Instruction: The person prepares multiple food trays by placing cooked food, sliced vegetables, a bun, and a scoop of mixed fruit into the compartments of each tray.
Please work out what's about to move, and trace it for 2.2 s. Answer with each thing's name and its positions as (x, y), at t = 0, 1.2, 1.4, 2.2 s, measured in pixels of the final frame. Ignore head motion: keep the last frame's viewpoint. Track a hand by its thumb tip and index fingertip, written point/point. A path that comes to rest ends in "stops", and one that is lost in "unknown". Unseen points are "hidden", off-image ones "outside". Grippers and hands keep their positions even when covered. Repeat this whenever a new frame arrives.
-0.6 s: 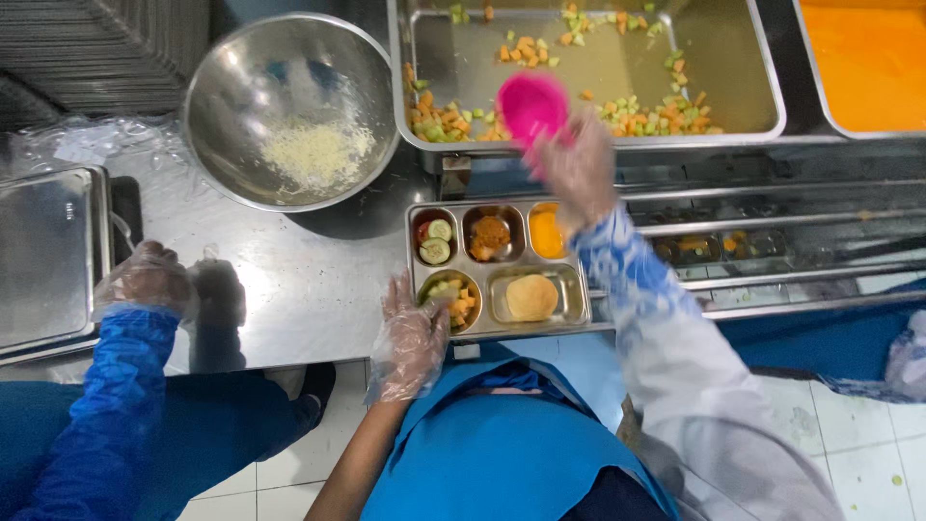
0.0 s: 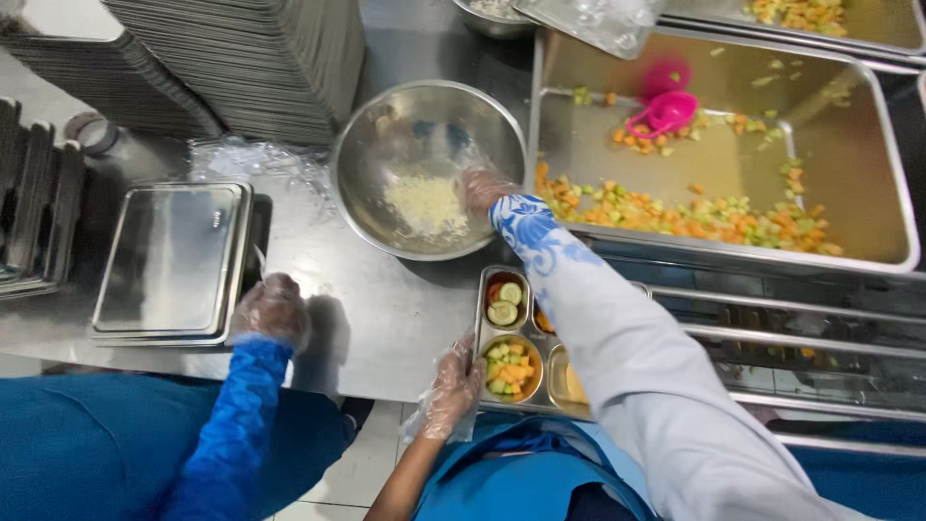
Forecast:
steel compartment tray with food: (538, 344) (504, 336) (481, 334) (392, 338)
pinch of shredded cheese: hidden (444, 363) (444, 402) (444, 402)
left hand: (478, 361)/(471, 336) (416, 344)/(414, 335) (387, 340)/(388, 338) (555, 395)/(515, 350)
right hand: (467, 199)/(464, 192) (445, 349)/(443, 337) (451, 342)/(450, 335) (781, 347)/(755, 336)

